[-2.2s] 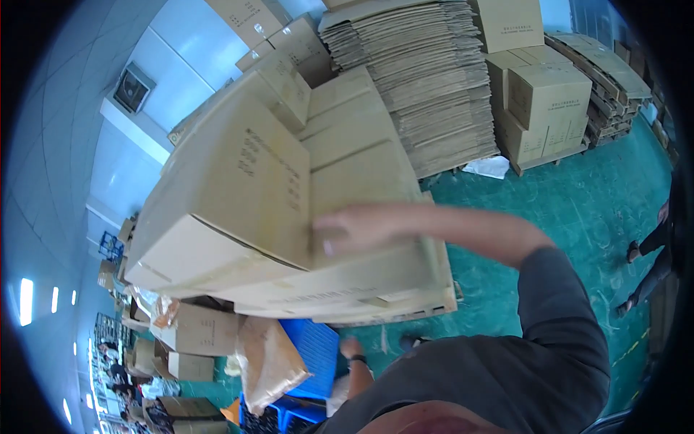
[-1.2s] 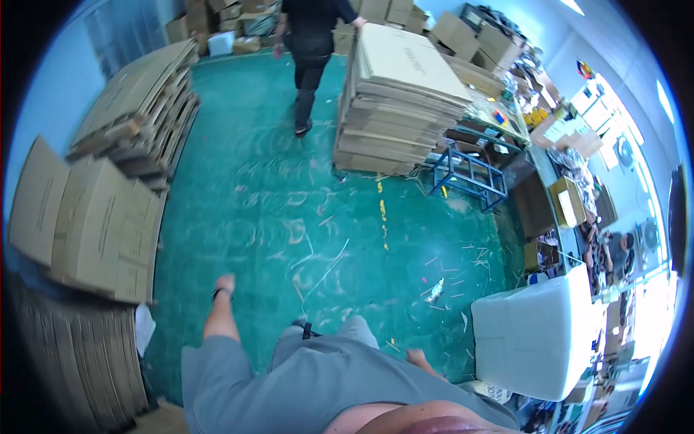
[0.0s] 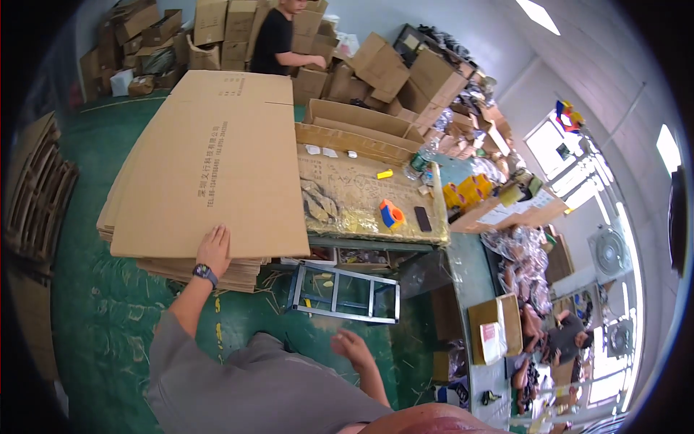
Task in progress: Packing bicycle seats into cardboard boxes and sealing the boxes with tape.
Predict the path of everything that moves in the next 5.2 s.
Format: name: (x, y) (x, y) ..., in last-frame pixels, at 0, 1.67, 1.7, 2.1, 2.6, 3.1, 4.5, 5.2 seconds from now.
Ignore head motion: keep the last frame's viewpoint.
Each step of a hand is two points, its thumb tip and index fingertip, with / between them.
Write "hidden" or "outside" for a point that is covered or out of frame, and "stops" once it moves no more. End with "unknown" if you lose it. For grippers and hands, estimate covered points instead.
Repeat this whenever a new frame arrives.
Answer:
long cardboard box: (217, 168) (430, 288) (428, 290) (419, 268) (415, 263) (421, 261) (403, 275) (414, 273)
orange and blue tape dispenser: (390, 214) (390, 214) (390, 214) (390, 214) (390, 214) (390, 214) (414, 243) (443, 317)
left hand: (232, 252)/(229, 229) (324, 337)/(311, 334) (327, 337)/(312, 334) (327, 316)/(318, 288) (398, 318)/(374, 312) (376, 280)/(378, 259) (406, 278)/(401, 245) (412, 272)/(400, 255)
right hand: (340, 333)/(338, 328) (475, 265)/(466, 263) (473, 260)/(467, 257) (463, 230)/(465, 231) (437, 261)/(435, 248) (433, 254)/(428, 241) (412, 232)/(413, 230) (445, 309)/(442, 302)

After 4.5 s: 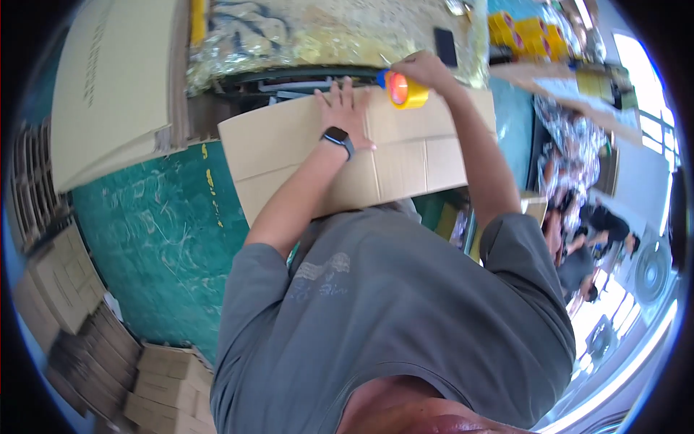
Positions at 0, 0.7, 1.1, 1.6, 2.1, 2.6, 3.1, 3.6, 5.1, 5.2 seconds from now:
long cardboard box: (358, 150) (378, 149) (329, 185) (342, 137) (372, 137) (403, 143) (386, 136) (373, 124) (400, 114) (376, 100)
orange and blue tape dispenser: (402, 88) (419, 225) (342, 230) (275, 179) (455, 138) (512, 138) (490, 131) (490, 44) stops
left hand: (371, 148)/(371, 91) (375, 148)/(362, 112) (307, 240)/(322, 187) (235, 172)/(236, 172) (231, 146)/(224, 166) (432, 113)/(404, 99) (413, 113)/(384, 100) (359, 112)/(327, 106) (252, 150)/(267, 138) (260, 148)/(232, 166)
right hand: (394, 72)/(401, 67) (417, 219)/(420, 202) (375, 246)/(356, 228) (293, 186)/(279, 173) (462, 151)/(453, 137) (512, 149)/(505, 139) (486, 139)/(480, 129) (480, 60)/(485, 43) (523, 185)/(506, 169) (523, 183)/(514, 178)

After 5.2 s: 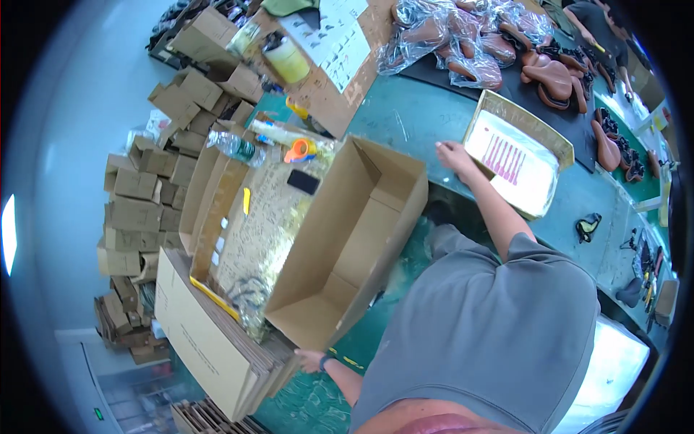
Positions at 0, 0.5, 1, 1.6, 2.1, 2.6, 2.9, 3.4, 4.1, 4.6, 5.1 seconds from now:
bagged brown bicycle seat: (477, 72) (468, 74) (409, 92) (372, 106) (342, 284) (329, 286) stops
bagged brown bicycle seat: hidden (454, 41) (454, 41) (455, 55) (370, 252) (351, 267) (348, 251) (348, 266) stops
bagged brown bicycle seat: (418, 39) (418, 39) (418, 39) (418, 39) (418, 39) (418, 39) (418, 39) (431, 38) (405, 124) (389, 244) (364, 256)
bagged brown bicycle seat: (497, 49) (497, 49) (497, 49) (497, 49) (497, 49) (497, 49) (497, 49) (499, 54) (476, 85) (386, 205) (369, 219)
left hand: (296, 347)/(300, 362) (369, 165)/(343, 153) (431, 128)/(400, 119) (395, 147)/(393, 145) (362, 292)/(360, 297) (344, 303)/(333, 298) (353, 215)/(344, 208) (406, 47)/(406, 29) (402, 133)/(392, 128) (391, 265)/(390, 266) (359, 279)/(353, 277)
right hand: (435, 144)/(435, 150) (461, 70)/(460, 86) (446, 98)/(443, 101) (451, 70)/(453, 71) (354, 240)/(353, 240) (334, 287)/(333, 288) (387, 108)/(385, 104) (486, 50)/(482, 45) (464, 68)/(468, 63) (347, 208)/(351, 197) (351, 248)/(355, 247)

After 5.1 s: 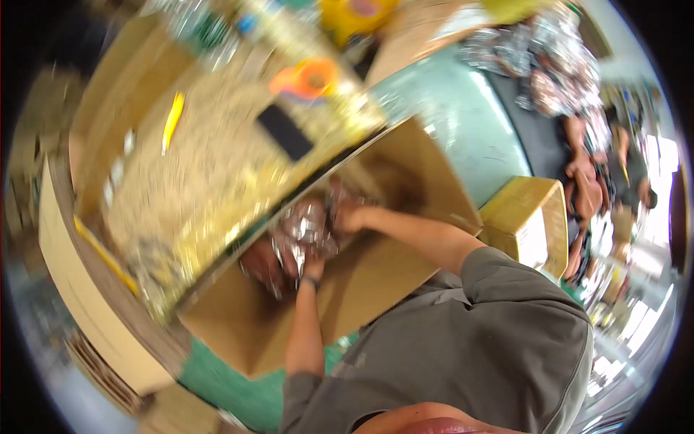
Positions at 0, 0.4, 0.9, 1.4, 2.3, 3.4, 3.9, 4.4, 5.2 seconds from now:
white foam sheet: hidden hidden hidden hidden hidden (480, 407) (490, 413) (488, 293) (291, 254)
bagged brown bicycle seat: (310, 225) (337, 218) (318, 240) (318, 240) (318, 240) hidden hidden hidden hidden
bagged brown bicycle seat: (562, 98) (564, 100) (522, 106) (487, 154) (381, 194) hidden hidden hidden (425, 236)
bagged brown bicycle seat: (496, 51) (496, 51) (496, 51) (508, 62) (480, 147) (492, 167) (492, 167) (492, 167) (476, 132)
left hand: (305, 268)/(296, 257) (389, 247)/(373, 229) (509, 166)/(486, 143) (488, 184)/(468, 142) (408, 215)/(387, 204) (501, 320)/(511, 306) (508, 373)/(519, 365) (433, 309)/(429, 269) (241, 319)/(226, 311)
right hand: (319, 243)/(322, 240) (554, 95)/(561, 80) (537, 139)/(540, 113) (475, 53)/(472, 47) (477, 190)/(489, 173) (498, 388)/(502, 390) (510, 414)/(508, 411) (511, 365)/(515, 330) (461, 165)/(484, 139)

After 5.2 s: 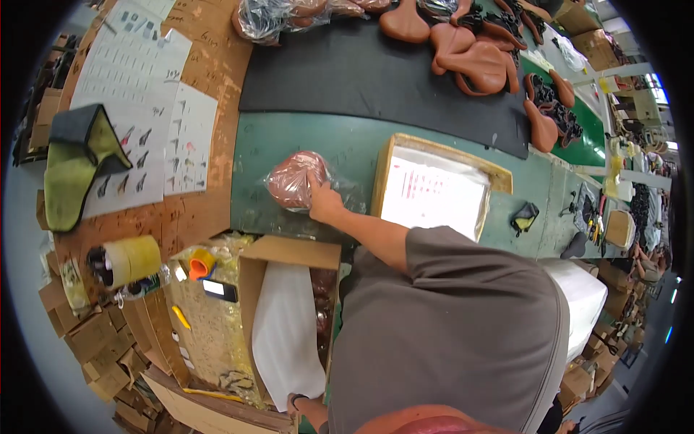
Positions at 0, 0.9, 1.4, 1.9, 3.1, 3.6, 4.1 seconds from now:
white foam sheet: (287, 331) (283, 307) stops
bagged brown bicycle seat: (298, 181) (331, 195) (317, 206) (299, 288) (289, 344) stops
bagged brown bicycle seat: hidden (354, 8) (338, 35) (318, 140) (302, 320) hidden hidden
bagged brown bicycle seat: hidden hidden hidden hidden (252, 102) (307, 26) (325, 159)
left hand: (280, 383)/(274, 382) (351, 224)/(344, 230) (335, 226)/(329, 228) (325, 325)/(297, 305) (327, 330)/(322, 325) (276, 233)/(264, 221) (322, 199)/(321, 171)
right hand: (313, 212)/(315, 170) (348, 12)/outside (349, 47)/(340, 32) (373, 148)/(357, 133) (261, 239)/(255, 232) (324, 61)/(323, 33) (291, 29)/outside

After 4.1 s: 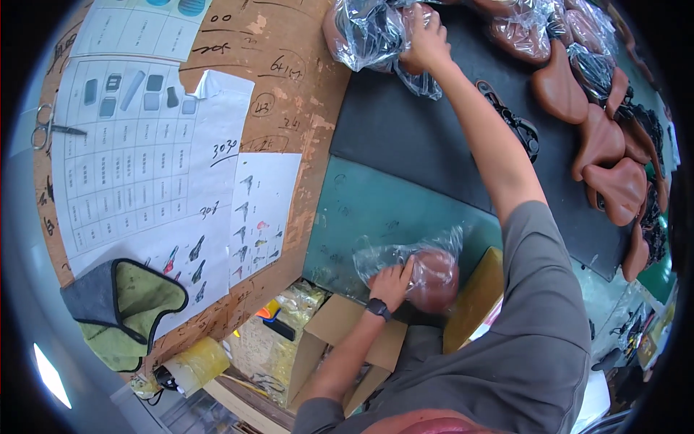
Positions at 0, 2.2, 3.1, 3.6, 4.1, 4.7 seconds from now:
bagged brown bicycle seat: (425, 277) hidden (338, 354) (338, 354) (338, 354) hidden
bagged brown bicycle seat: (419, 46) (333, 352) stops
bagged brown bicycle seat: (363, 30) (368, 255) (333, 361) (348, 368) (360, 321) (343, 357)
bagged brown bicycle seat: (520, 36) (520, 36) (411, 196) (429, 229) (411, 245) (427, 252)
left hand: (406, 285)/(414, 257) (396, 266)/(345, 264) (369, 359)/(374, 323) (362, 351)/(357, 339) (373, 298)/(371, 293) (429, 287)/(392, 263)
right hand: (409, 55)/(422, 12) (406, 117)/(391, 87) (436, 230)/(434, 212) (408, 253)/(428, 247) (423, 283)/(428, 283) (510, 19)/outside

